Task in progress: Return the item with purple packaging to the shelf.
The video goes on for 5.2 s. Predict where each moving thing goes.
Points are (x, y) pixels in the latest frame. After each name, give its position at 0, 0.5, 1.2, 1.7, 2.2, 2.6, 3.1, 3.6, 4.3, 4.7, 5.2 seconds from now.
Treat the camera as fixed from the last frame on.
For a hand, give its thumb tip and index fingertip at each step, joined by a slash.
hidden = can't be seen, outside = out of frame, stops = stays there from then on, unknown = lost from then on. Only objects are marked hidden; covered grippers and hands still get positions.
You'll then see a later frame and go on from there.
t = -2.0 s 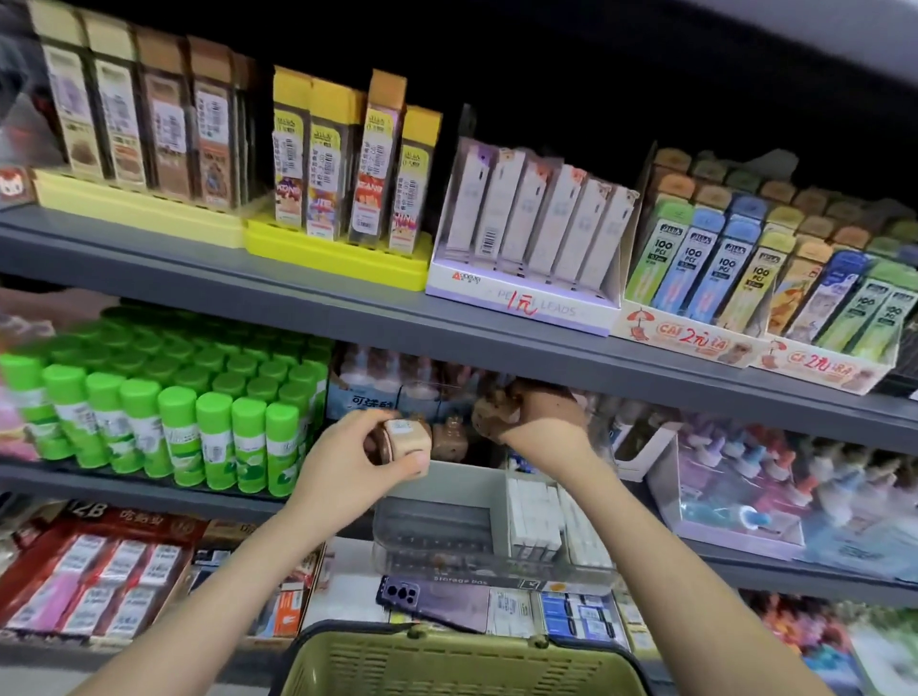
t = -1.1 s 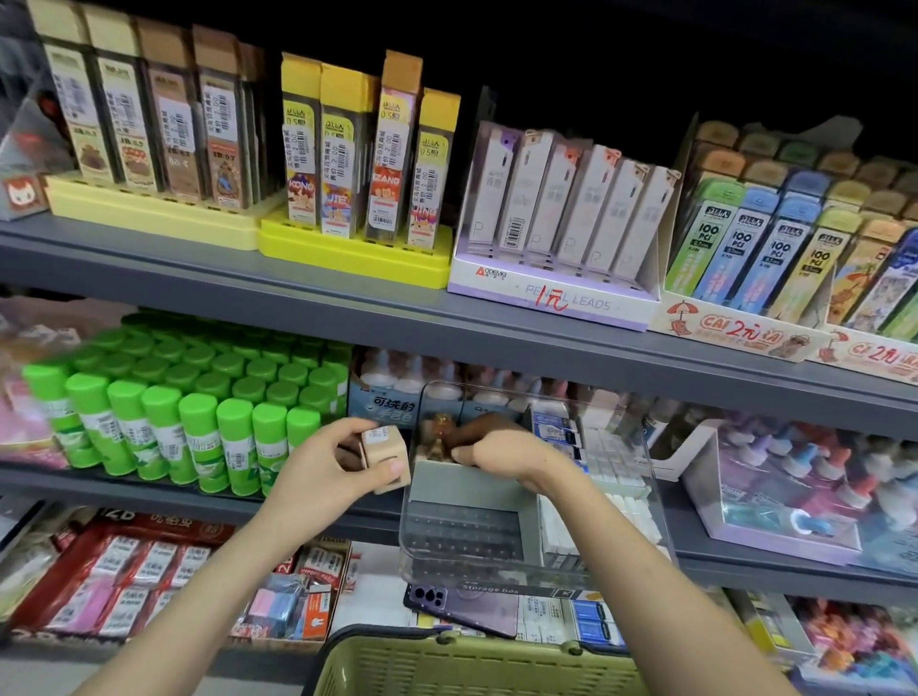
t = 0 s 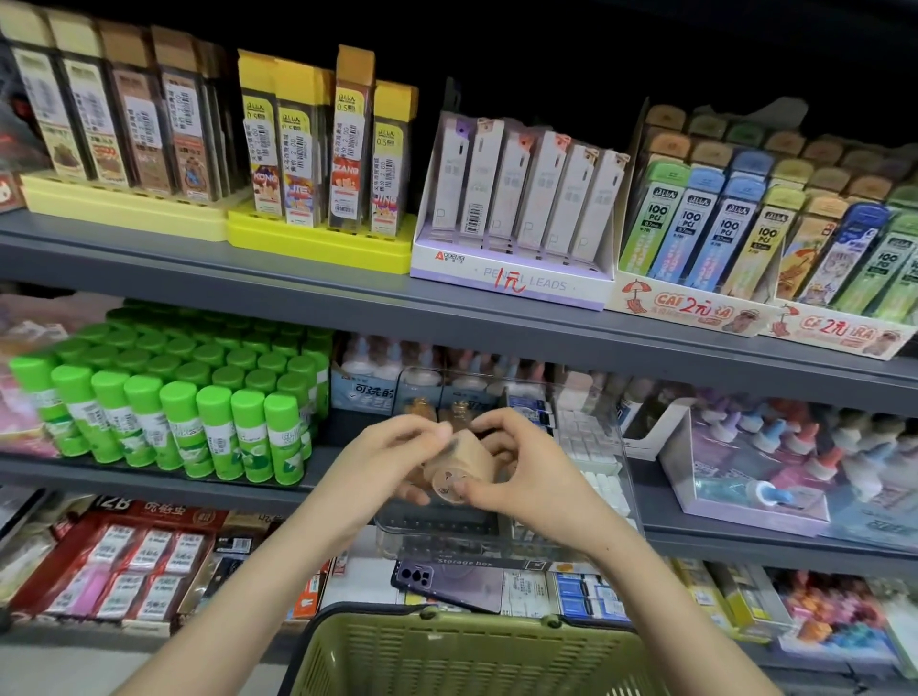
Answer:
tan sharpener with red figurine: (460, 465) (456, 444) (451, 429) (450, 431) (456, 425) stops
left hand: (454, 434)/(461, 440) (433, 429)/(457, 443) (393, 463)/(391, 412) (392, 460)/(390, 411) (383, 462)/(380, 412) (291, 613)/(291, 585) outside/(290, 673) outside outside outside (301, 694)/(287, 668)
right hand: (448, 486)/(462, 431) (468, 457)/(469, 423) (463, 435)/(453, 427) (449, 422)/(445, 414) (486, 432)/(480, 423) outside outside outside outside outside outside/(389, 685)

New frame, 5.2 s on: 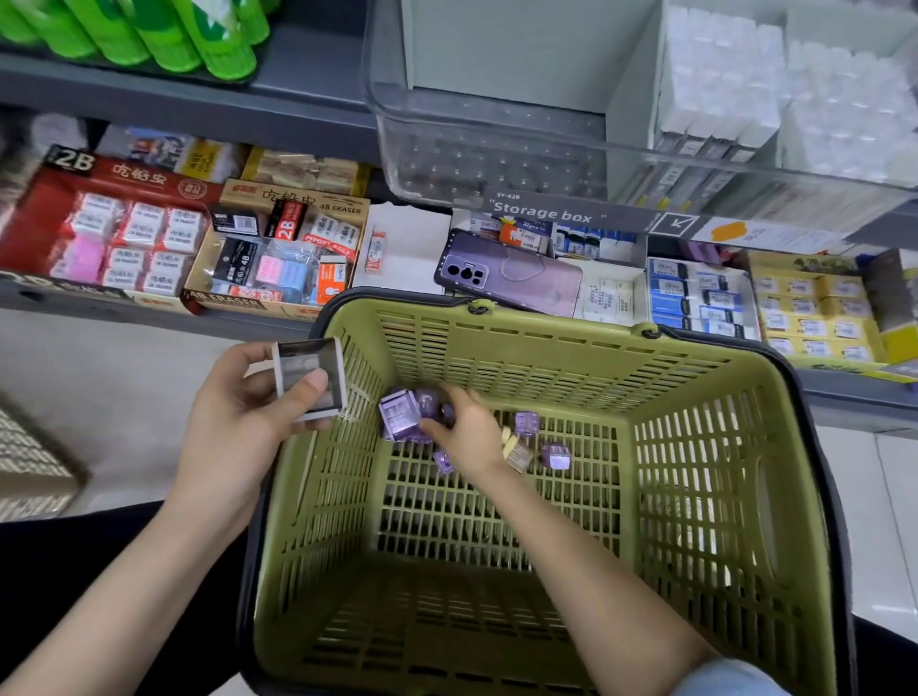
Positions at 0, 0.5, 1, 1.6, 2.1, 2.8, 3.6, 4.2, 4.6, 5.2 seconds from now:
black and white sharpener: (310, 379) (301, 376) (273, 49) outside outside outside outside outside outside (440, 55)
large purple boxy sharpener: (400, 413) (397, 419) (625, 270) outside outside hidden hidden hidden outside outside
left hand: (317, 373)/(298, 347) (302, 375)/(294, 347) (333, 41)/outside outside outside outside (494, 73)/outside (482, 65)/outside outside (369, 35)/outside
right hand: (418, 417)/(438, 381) (396, 429)/(400, 406) (619, 284)/(634, 193) outside outside outside outside outside outside (433, 112)/(429, 21)

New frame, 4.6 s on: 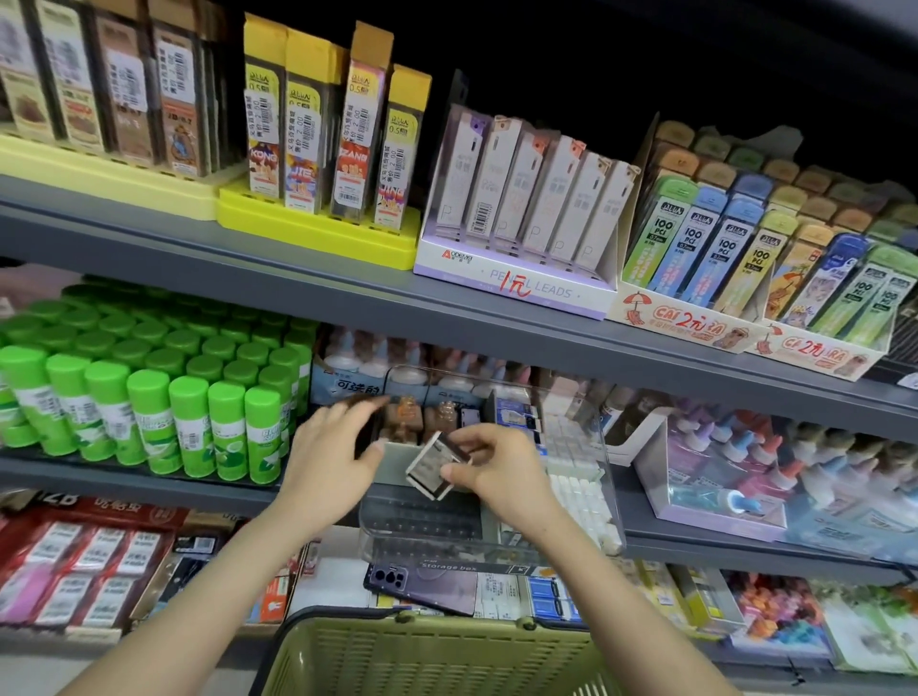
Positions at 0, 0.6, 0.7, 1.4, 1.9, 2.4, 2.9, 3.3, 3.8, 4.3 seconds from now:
black and white sharpener: (438, 466) (392, 479) stops
small purple sharpener: outside outside outside outside outside outside outside outside (487, 527) (382, 511)
small purple sharpener: outside outside outside outside outside outside outside (450, 695) (371, 583) (336, 515)
left hand: (378, 435)/(383, 392) (358, 476)/(375, 428) (359, 475)/(376, 428) outside outside outside outside/(454, 687) outside/(456, 674) (382, 587)/(375, 558) (343, 521)/(339, 496)
right hand: (441, 464)/(446, 433) (387, 507)/(388, 468) (389, 482)/(392, 446) outside outside outside outside outside/(518, 679) (487, 555)/(497, 506) (386, 521)/(381, 491)

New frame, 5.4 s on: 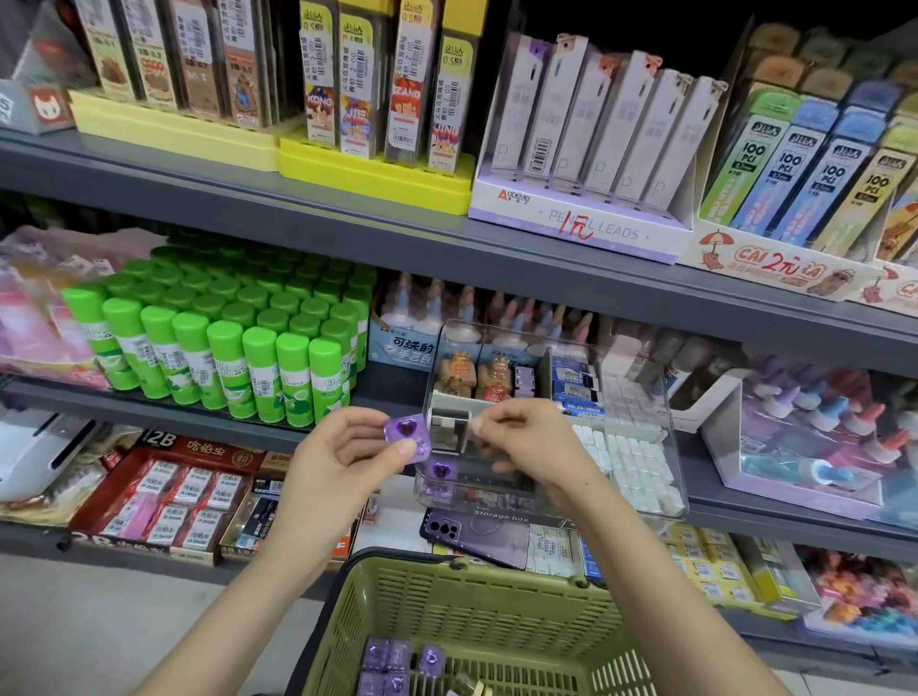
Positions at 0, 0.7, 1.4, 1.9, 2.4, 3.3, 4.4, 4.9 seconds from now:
small purple sharpener: (407, 436) (495, 448) (471, 484) stops
small purple sharpener: outside outside outside outside outside outside (553, 570) (509, 470)
small purple sharpener: outside outside outside outside outside outside (473, 590) (439, 448)
small purple sharpener: (397, 683) (397, 683) (397, 683) (397, 683) hidden hidden (433, 587) (399, 450)
small yellow and clear sharpener: (469, 687) (469, 687) (469, 687) (469, 687) (466, 692) outside outside outside
left hand: (415, 447)/(395, 420) (435, 434)/(430, 399) (431, 472)/(422, 413) (398, 662)/(407, 635) outside/(425, 679) outside/(424, 689) (491, 613)/(466, 568) (438, 459)/(425, 426)
right hand: (468, 421)/(466, 424) (488, 443)/(490, 432) (478, 446)/(476, 446) outside outside/(468, 663) outside (550, 599)/(554, 552) (521, 473)/(499, 442)

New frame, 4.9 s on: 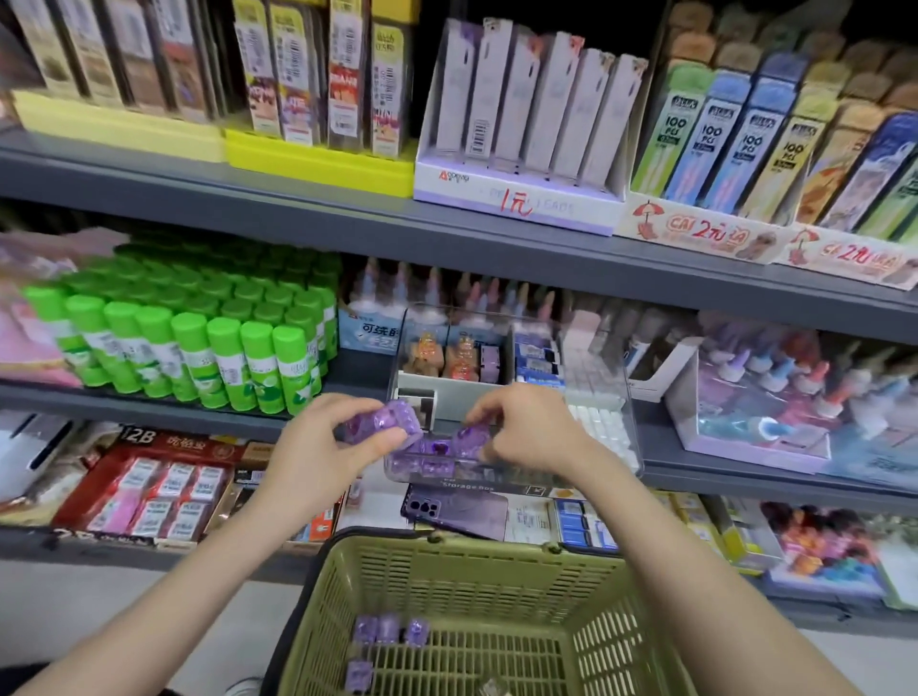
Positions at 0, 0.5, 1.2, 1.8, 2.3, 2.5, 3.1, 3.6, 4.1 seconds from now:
small purple sharpener: (472, 442) (476, 459) stops
small purple sharpener: (400, 422) (409, 406) (469, 399) (449, 425) stops
small purple sharpener: (364, 428) (372, 411) (404, 394) (386, 387) (388, 389) (397, 394) (487, 402) (483, 432) (482, 429)
left hand: (400, 433)/(388, 403) (414, 415)/(402, 388) (444, 408)/(434, 367) (398, 397)/(395, 354) (402, 402)/(390, 359) (412, 406)/(403, 369) (436, 427)/(416, 362) (433, 446)/(416, 373) (431, 446)/(417, 376)
right hand: (483, 443)/(463, 416) (486, 444)/(474, 445) (466, 396)/(466, 383) (456, 406)/(452, 411) (466, 408)/(458, 400) (464, 398)/(458, 393) (485, 400)/(484, 381) (466, 435)/(484, 411) (471, 412)/(477, 395)

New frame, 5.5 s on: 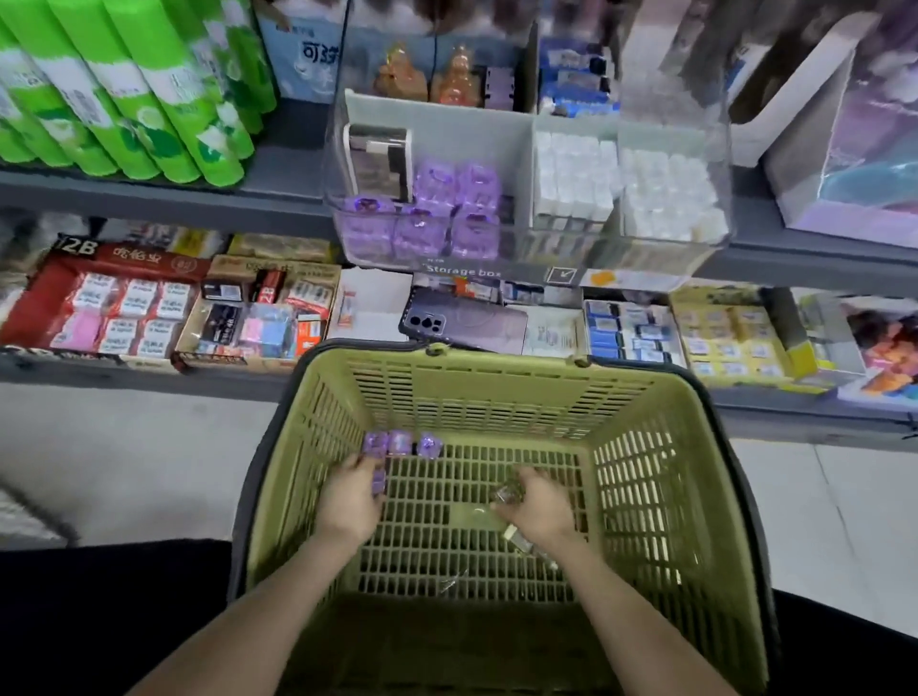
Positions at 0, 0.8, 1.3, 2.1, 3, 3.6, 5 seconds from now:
small purple sharpener: (429, 446) (466, 457) (505, 473) (560, 396) (456, 139) (435, 140) (464, 118)
small purple sharpener: (400, 443) (420, 453) (449, 463) (476, 400) (299, 25) (313, 10) (492, 42)
pair of small purple sharpeners: (376, 459) (396, 440) (428, 442) (436, 409) (248, 58) (254, 35) (320, 31)
left hand: (384, 487)/(385, 452) (425, 466)/(410, 437) (448, 471)/(448, 438) (498, 438)/(467, 375) (292, 47)/outside (323, 38)/outside (380, 37)/outside
right hand: (486, 507)/(504, 467) (451, 468)/(464, 450) (490, 485)/(498, 472) (545, 424)/(555, 364) (445, 162)/(438, 92) (415, 155)/(433, 93) (482, 73)/outside

